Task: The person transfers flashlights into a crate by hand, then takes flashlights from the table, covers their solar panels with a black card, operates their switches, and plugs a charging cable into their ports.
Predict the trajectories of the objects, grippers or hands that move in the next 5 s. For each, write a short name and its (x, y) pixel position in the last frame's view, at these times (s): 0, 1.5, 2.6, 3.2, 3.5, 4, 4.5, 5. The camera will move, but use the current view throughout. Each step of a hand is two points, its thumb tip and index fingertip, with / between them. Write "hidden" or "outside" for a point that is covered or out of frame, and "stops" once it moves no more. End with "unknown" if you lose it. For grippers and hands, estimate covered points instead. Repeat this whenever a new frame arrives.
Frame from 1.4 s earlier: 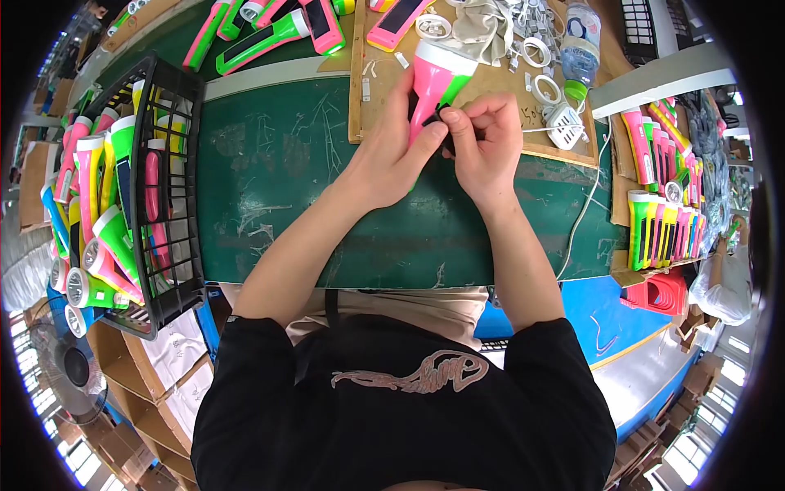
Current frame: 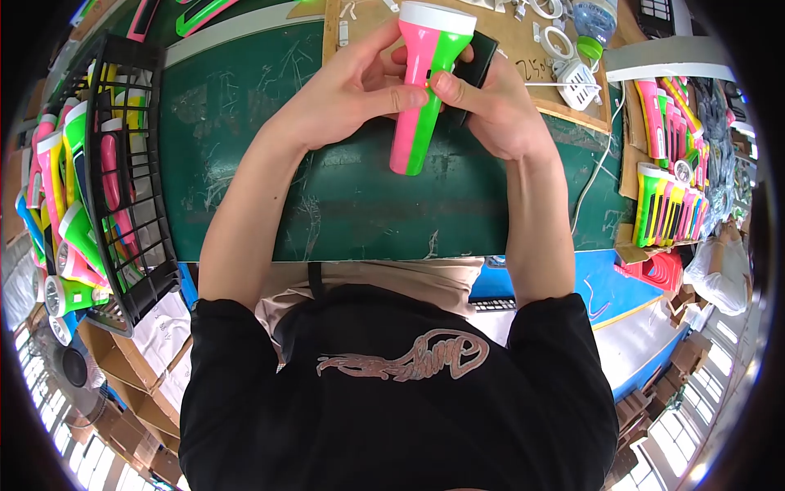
pink and green flashlight: (424, 83) (394, 51) (415, 75) (368, 65) (365, 49) (405, 72) (395, 73) (395, 76)
black card: (476, 68) (501, 43) (469, 71) (519, 49) (454, 46) (505, 62) (494, 61) (489, 61)
white charging cable: (537, 83) (537, 83) (537, 83) (537, 83) (537, 83) (566, 82) (559, 87) (556, 84)
left hand: (429, 98)/(438, 33) (425, 79)/(393, 6) (427, 97)/(429, 28) (356, 17)/(405, 8) outside/(388, 6) (388, 26)/(427, 30) (408, 37)/(401, 30) (392, 32)/(397, 35)
right hand: (426, 74)/(424, 49) (457, 38)/(467, 18) (424, 53)/(417, 27) (461, 23)/(455, 8) (435, 55)/(454, 44) (454, 50)/(467, 49) (447, 58)/(461, 65) (446, 47)/(463, 72)

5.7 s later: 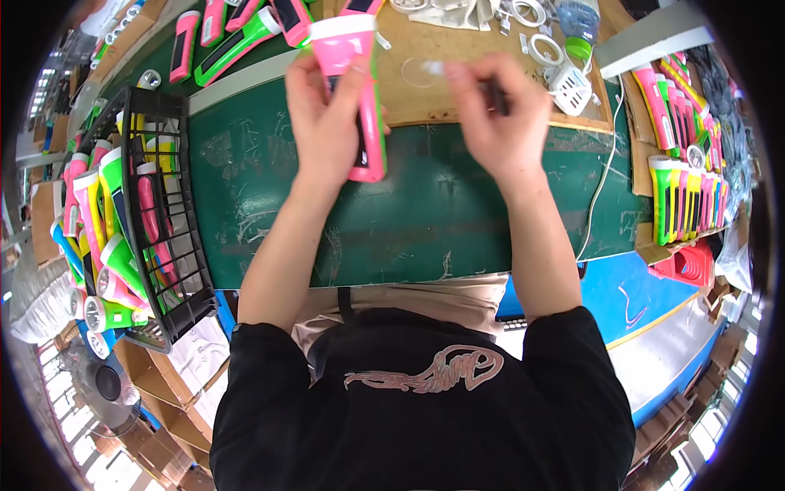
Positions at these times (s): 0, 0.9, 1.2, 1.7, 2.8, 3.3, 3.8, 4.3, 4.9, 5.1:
pink and green flashlight: (356, 98) (372, 105) (380, 86) (375, 74) (75, 219) stops
black card: (495, 96) (473, 65) (474, 63) hidden (458, 72) (453, 73) (450, 77) (447, 78) stops
white charging cable: (437, 68) (517, 80) stops
left hand: (361, 60)/(342, 63) (367, 66)/(385, 55) (397, 85)/(372, 36) (352, 64)/(355, 33) (48, 343)/(46, 335) (109, 321)/(87, 306) (127, 291)/(97, 272) (113, 307)/(97, 289) (310, 10)/(265, 33) (282, 15)/(295, 26)
right hand: (443, 74)/(463, 80) (449, 68)/(475, 41) (450, 68)/(478, 43) (466, 61)/(480, 37) (442, 73)/(458, 40) (436, 73)/(451, 40) (432, 77)/(447, 45) (434, 81)/(450, 50) (433, 87)/(443, 53) (435, 88)/(443, 55)

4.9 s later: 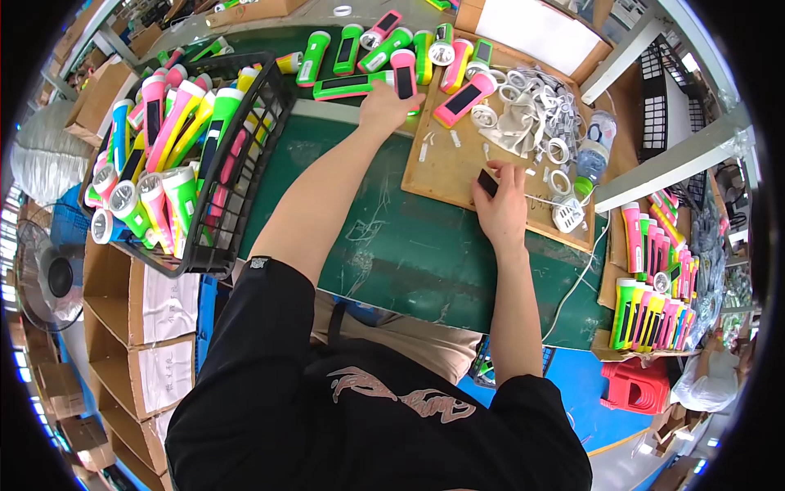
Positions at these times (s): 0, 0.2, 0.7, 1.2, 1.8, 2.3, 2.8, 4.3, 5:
pink and green flashlight: (405, 77) (404, 85) (426, 126) (445, 159) (440, 173) (442, 172) (444, 161) (449, 166) (453, 179)
black card: (488, 183) (488, 182) (491, 181) (511, 176) (503, 174) (507, 181) (473, 190) (483, 174) (494, 178)
left hand: (422, 93)/(381, 89) (408, 87)/(406, 98) (417, 120)/(442, 134) (451, 130)/(466, 150) (451, 148)/(456, 175) (450, 145)/(460, 171) (450, 146)/(448, 140) (463, 178)/(465, 157) (464, 179)/(467, 163)
right hand: (481, 183)/(496, 163) (481, 185)/(495, 165) (481, 182)/(498, 165) (507, 171)/(514, 168) (497, 170)/(500, 166) (488, 177)/(510, 174) (463, 186)/(473, 177) (466, 171)/(464, 171) (472, 173)/(477, 175)

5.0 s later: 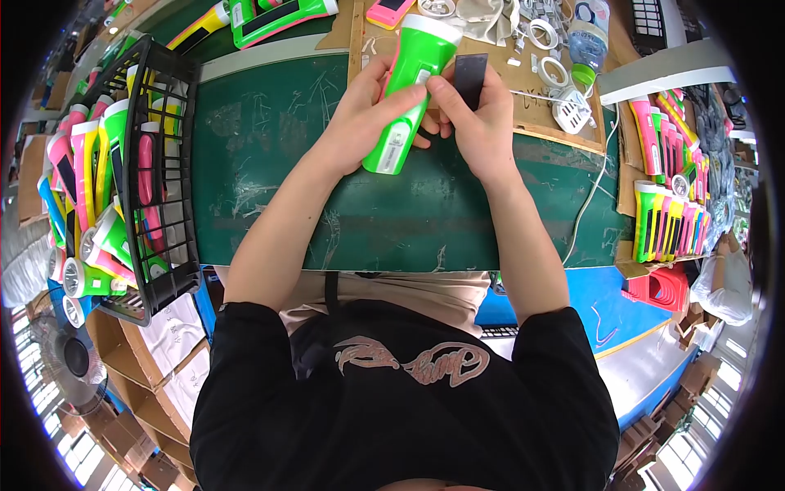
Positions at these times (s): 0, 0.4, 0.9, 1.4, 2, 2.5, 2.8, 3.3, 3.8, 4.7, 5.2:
pink and green flashlight: (411, 93) (405, 96) (419, 95) (415, 100) (407, 101) (407, 102) (401, 97) (403, 96) (394, 97) (405, 100) (418, 110)
black card: (469, 81) (453, 82) (454, 85) (432, 92) (417, 92) (447, 93) (422, 97) (432, 97) (426, 107) (466, 99) (459, 91)
left hand: (424, 92)/(424, 67) (416, 81)/(418, 61) (440, 120)/(419, 61) (443, 122)/(421, 70) (434, 100)/(409, 60) (418, 121)/(418, 65) (416, 103)/(401, 54) (418, 102)/(404, 55) (398, 93)/(389, 46) (398, 81)/(413, 53) (413, 120)/(427, 69)
right hand: (434, 81)/(443, 80) (420, 88)/(425, 82) (465, 65)/(453, 64) (430, 91)/(447, 81) (423, 93)/(439, 92) (455, 77)/(449, 90) (413, 101)/(438, 95) (422, 93)/(434, 97) (430, 92)/(434, 87) (462, 76)/(451, 90) (431, 88)/(438, 50)

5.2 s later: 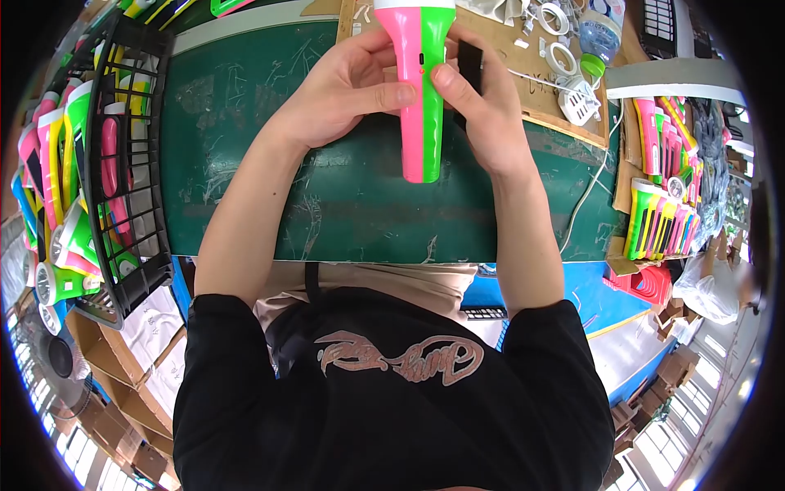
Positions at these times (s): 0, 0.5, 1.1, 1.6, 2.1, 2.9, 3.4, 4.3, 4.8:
pink and green flashlight: (420, 86) (419, 87) (401, 52) (395, 63) (386, 51) (408, 64) (413, 68) (365, 41) (369, 36)
black card: (469, 69) (472, 74) (460, 55) (460, 62) (507, 80) (492, 79) (489, 75) (519, 70) (468, 60)
white charging cable: (520, 75) (520, 75) (539, 91) (541, 93) (468, 47) (568, 97) (566, 101) (578, 98) (563, 91)
left hand: (415, 98)/(433, 41) (427, 101)/(431, 42) (405, 47)/(400, 10) (421, 86)/(407, 29) (434, 85)/(400, 18) (429, 98)/(404, 30) (430, 79)/(412, 31) (329, 8)/(381, 0) (335, 11)/(387, 23)
right hand: (439, 62)/(447, 21) (424, 78)/(422, 33) (443, 60)/(460, 48) (450, 65)/(460, 57) (467, 55)/(474, 52) (456, 75)/(476, 85) (458, 69)/(472, 81) (482, 54)/(487, 66) (464, 70)/(480, 56)

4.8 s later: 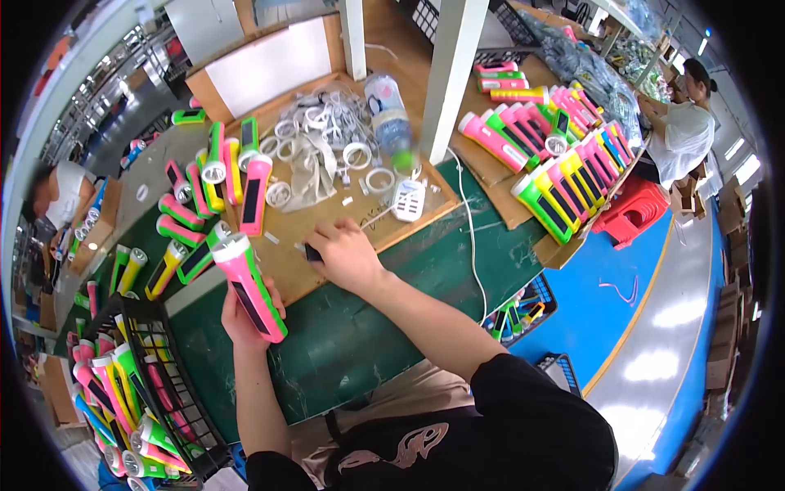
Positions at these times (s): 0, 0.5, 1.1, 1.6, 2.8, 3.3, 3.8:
pink and green flashlight: (250, 288) (238, 345) (112, 469) (88, 411) (104, 405) stops
black card: (313, 253) (315, 253) (316, 252) (314, 253) (311, 254) (394, 303) (437, 327)
white charging cable: (374, 218) (368, 223) (370, 224) (373, 220) (372, 220) (342, 245) (342, 245)
left hand: (230, 281)/(256, 271) (208, 339)/(229, 304) (111, 484)/(96, 468) (88, 410)/(78, 395) unknown
right hand: (316, 260)/(316, 245) (312, 259)/(312, 245) (314, 260)/(315, 247) (320, 261)/(320, 248) (317, 265)/(320, 249) (375, 295)/(375, 293) (429, 316)/(429, 315)

